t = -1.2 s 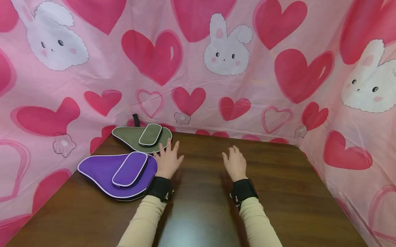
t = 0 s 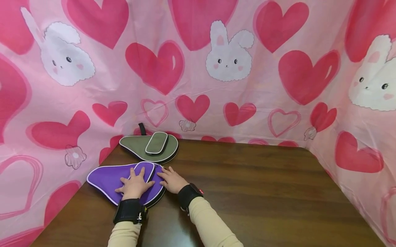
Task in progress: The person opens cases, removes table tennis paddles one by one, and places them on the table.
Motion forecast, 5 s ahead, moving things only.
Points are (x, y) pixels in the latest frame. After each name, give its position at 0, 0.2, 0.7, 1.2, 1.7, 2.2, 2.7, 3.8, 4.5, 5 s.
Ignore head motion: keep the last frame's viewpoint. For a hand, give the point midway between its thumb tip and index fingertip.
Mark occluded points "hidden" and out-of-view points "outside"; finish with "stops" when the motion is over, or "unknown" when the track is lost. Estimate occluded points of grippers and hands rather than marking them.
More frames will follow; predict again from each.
purple paddle case: (130, 184) (131, 185) (142, 187) (161, 188) (186, 187) (206, 183) (214, 178) stops
left hand: (144, 176) (146, 178) (158, 181) (178, 182) (202, 186) (217, 190) (220, 188) (217, 185) stops
right hand: (155, 180) (157, 182) (169, 184) (188, 184) (210, 191) (223, 201) (220, 200) (238, 191) (240, 196) (229, 207)

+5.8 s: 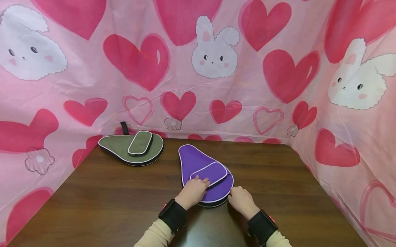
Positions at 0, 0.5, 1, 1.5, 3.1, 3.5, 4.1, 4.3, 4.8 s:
purple paddle case: (205, 176) (201, 180) (201, 180) (199, 181) (198, 180) (199, 182) (198, 186) stops
left hand: (206, 190) (213, 194) (207, 185) (207, 185) (203, 190) (199, 203) (206, 208) stops
right hand: (229, 200) (235, 186) (235, 191) (230, 204) unknown

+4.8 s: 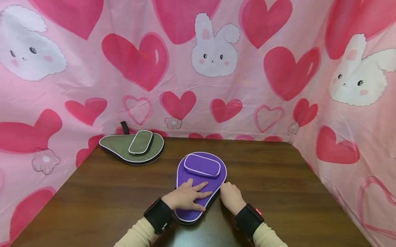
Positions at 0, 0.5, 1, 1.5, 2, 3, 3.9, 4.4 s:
left hand: (206, 204) (202, 192) (207, 188) (211, 189) (209, 189) (207, 191) stops
right hand: (221, 193) (222, 190) (219, 180) (219, 184) (220, 186) (218, 182) (232, 188) (229, 176)

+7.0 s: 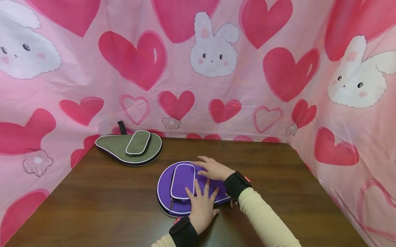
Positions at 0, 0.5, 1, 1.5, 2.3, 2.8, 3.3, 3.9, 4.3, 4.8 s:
purple paddle case: (195, 188) (196, 187) (200, 184) (204, 185) (207, 185) (207, 185) (205, 177) (188, 185) (184, 185) (183, 188)
left hand: (217, 202) (215, 201) (210, 192) (203, 189) (200, 189) (215, 214) (214, 197) (152, 149) (135, 163) (130, 172)
right hand: (193, 170) (187, 173) (200, 173) (211, 180) (216, 181) (226, 173) (218, 151) (164, 182) (159, 214) (163, 222)

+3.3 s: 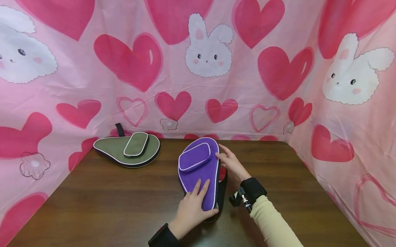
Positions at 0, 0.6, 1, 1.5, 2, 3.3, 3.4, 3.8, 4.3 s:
purple paddle case: (202, 177) (185, 185) (181, 185) (180, 188) (179, 185) (178, 181) stops
red table tennis paddle: hidden (207, 173) (207, 173) (207, 173) (207, 173) (205, 166) (205, 166) (212, 163) (254, 158)
left hand: (211, 196) (149, 150) (133, 164) (127, 173) (183, 208) (190, 207) stops
right hand: (215, 151) (162, 183) (157, 214) (161, 221) (197, 194) (201, 176) (202, 176) (211, 172) (254, 167)

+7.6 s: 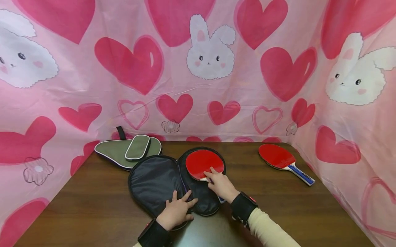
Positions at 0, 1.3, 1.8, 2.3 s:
red table tennis paddle: (207, 170) (245, 165) stops
right hand: (203, 180) (243, 173) (244, 170) (246, 168)

